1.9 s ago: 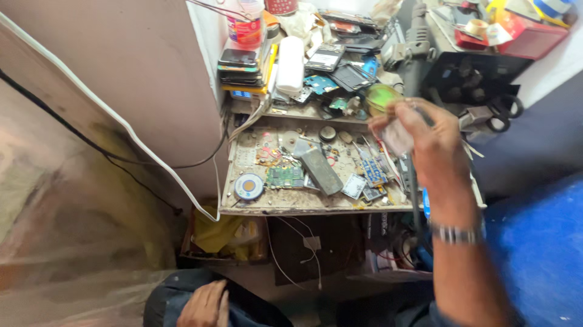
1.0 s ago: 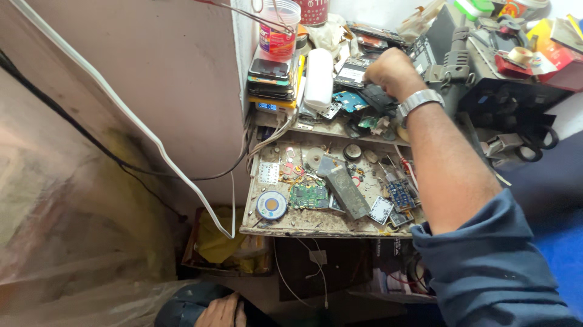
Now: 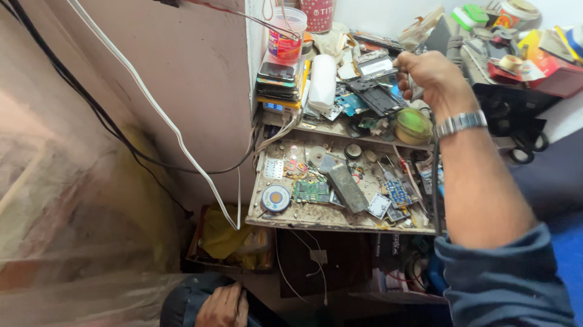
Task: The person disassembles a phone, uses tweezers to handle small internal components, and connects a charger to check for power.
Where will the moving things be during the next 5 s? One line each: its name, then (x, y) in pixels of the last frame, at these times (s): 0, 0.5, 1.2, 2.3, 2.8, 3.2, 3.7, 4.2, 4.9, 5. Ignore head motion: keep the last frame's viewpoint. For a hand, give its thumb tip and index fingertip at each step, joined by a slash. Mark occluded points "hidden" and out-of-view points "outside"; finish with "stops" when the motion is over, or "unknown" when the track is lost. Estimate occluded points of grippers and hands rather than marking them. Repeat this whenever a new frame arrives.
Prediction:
opened smartphone without back cover: (375, 64) (323, 263) (307, 300) (304, 307) (303, 311) (305, 326) outside (307, 325) (307, 305) (306, 301)
flat silver phone battery: (415, 88) (357, 307) outside (322, 323) (308, 324) outside outside outside (312, 322) (311, 317)
left hand: (242, 297)/(239, 284) (289, 284)/(299, 256) (310, 307)/(311, 275) (297, 310)/(308, 283) outside/(306, 297) outside/(312, 308) outside/(312, 312) outside/(310, 307) (305, 324)/(308, 292) (304, 319)/(308, 289)
right hand: (398, 60)/(397, 71) (351, 270)/(345, 274) outside/(343, 326) outside/(331, 314) outside/(318, 323) outside outside outside outside/(322, 315) outside/(322, 311)

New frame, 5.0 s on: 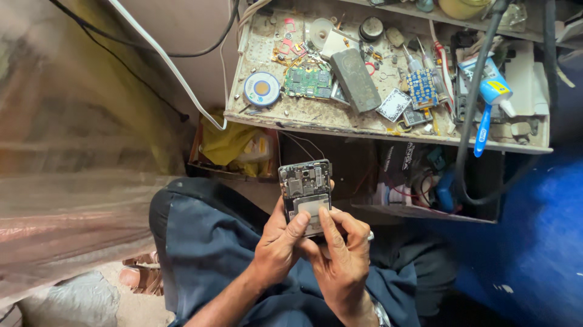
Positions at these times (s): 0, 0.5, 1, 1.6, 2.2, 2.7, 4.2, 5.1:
opened smartphone without back cover: (307, 198) (308, 189) (313, 193) (302, 202) (308, 222) (301, 229) (302, 235) (296, 256)
flat silver phone battery: (312, 215) (313, 205) (316, 209) (308, 215) (318, 229) (311, 241) (312, 243) (302, 266)
left hand: (304, 216)/(311, 188) (305, 208)/(311, 181) (312, 213)/(318, 187) (301, 212)/(307, 190) (292, 242)/(327, 195) (312, 243)/(331, 197) (311, 268)/(334, 207) (294, 282)/(310, 246)
right hand: (297, 237)/(324, 209) (301, 226)/(322, 198) (306, 228)/(326, 202) (320, 236)/(317, 223) (337, 240)/(330, 236) (328, 251)/(319, 238) (335, 252)/(319, 246) (311, 286)/(344, 232)

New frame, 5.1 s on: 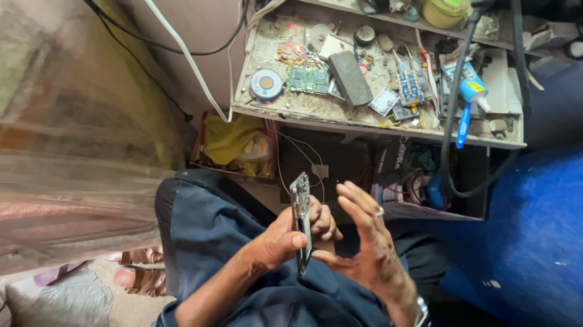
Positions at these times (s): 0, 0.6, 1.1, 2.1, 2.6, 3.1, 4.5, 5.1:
opened smartphone without back cover: (302, 223) (296, 227) (295, 226) (297, 215) (298, 216) (298, 218) (297, 218) (288, 212)
left hand: (301, 240)/(313, 217) (290, 238)/(308, 228) (290, 240)/(321, 221) (307, 220)/(316, 203) (306, 214)/(313, 210) (307, 219)/(313, 212) (301, 216)/(311, 215) (291, 215)/(292, 211)
right hand: (314, 256)/(344, 199) (311, 255)/(310, 179) (312, 252)/(309, 176) (312, 219)/(304, 168) (305, 217)/(299, 175) (306, 215)/(298, 178) (302, 216)/(296, 181) (322, 195)/(323, 163)

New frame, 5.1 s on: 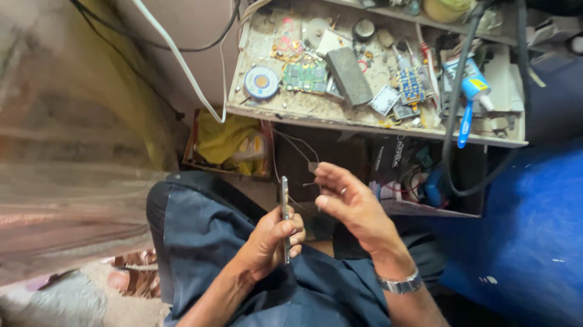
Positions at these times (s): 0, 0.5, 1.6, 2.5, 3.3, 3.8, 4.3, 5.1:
opened smartphone without back cover: (285, 219) (281, 214) (284, 203) (285, 207) (288, 203) (293, 207) stops
metal tweezers: hidden hidden hidden (437, 102) (432, 109) (345, 198) (346, 210) (348, 211)
left hand: (289, 223)/(289, 216) (285, 218)/(285, 211) (290, 206)/(290, 201) (293, 209)/(289, 203) (297, 208)/(293, 201) (304, 210)/(303, 201) (303, 214)/(302, 203) (305, 217)/(302, 206)
right hand: (321, 200)/(321, 167) (444, 101)/(448, 105) (439, 60)/(441, 57) (430, 73)/(444, 71) (443, 104)/(444, 94) (342, 204)/(338, 189) (332, 206)/(331, 205) (330, 206)/(331, 204)

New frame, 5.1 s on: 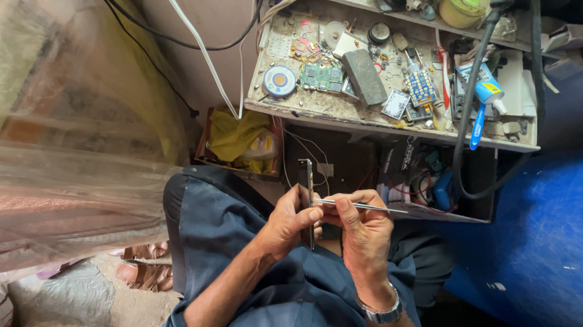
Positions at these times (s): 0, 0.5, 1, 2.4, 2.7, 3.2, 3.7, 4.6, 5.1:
opened smartphone without back cover: (307, 203) (305, 203) (300, 204) (273, 193) (279, 195) (283, 196) (300, 206) (300, 210) (300, 211)
metal tweezers: (361, 206) (371, 203) (437, 172) (465, 263) (433, 291) (463, 281) (385, 236) (354, 214) (355, 215)
left hand: (318, 211)/(314, 201) (315, 211)/(311, 203) (314, 211)/(308, 201) (282, 201)/(277, 191) (289, 202)/(284, 192) (292, 205)/(286, 193) (312, 214)/(306, 203) (313, 218)/(309, 207) (317, 220)/(312, 201)
right hand: (344, 200)/(344, 199) (354, 199)/(352, 195) (426, 144)/(436, 139) (428, 260)/(434, 260) (408, 303)/(410, 306) (433, 265)/(428, 258) (350, 228)/(351, 219) (321, 212)/(321, 207) (321, 214)/(320, 207)

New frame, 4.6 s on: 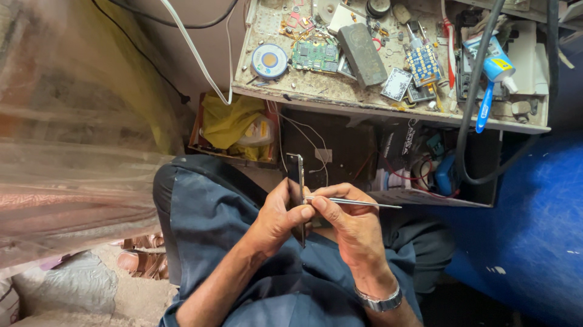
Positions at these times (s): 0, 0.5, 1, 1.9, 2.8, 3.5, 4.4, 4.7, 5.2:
right hand: (320, 202)/(319, 196) (319, 203)/(318, 196) (319, 205)/(318, 198) (335, 204)/(332, 196) (327, 203)/(322, 197) (328, 201)/(322, 195) (319, 205)/(317, 196) stops

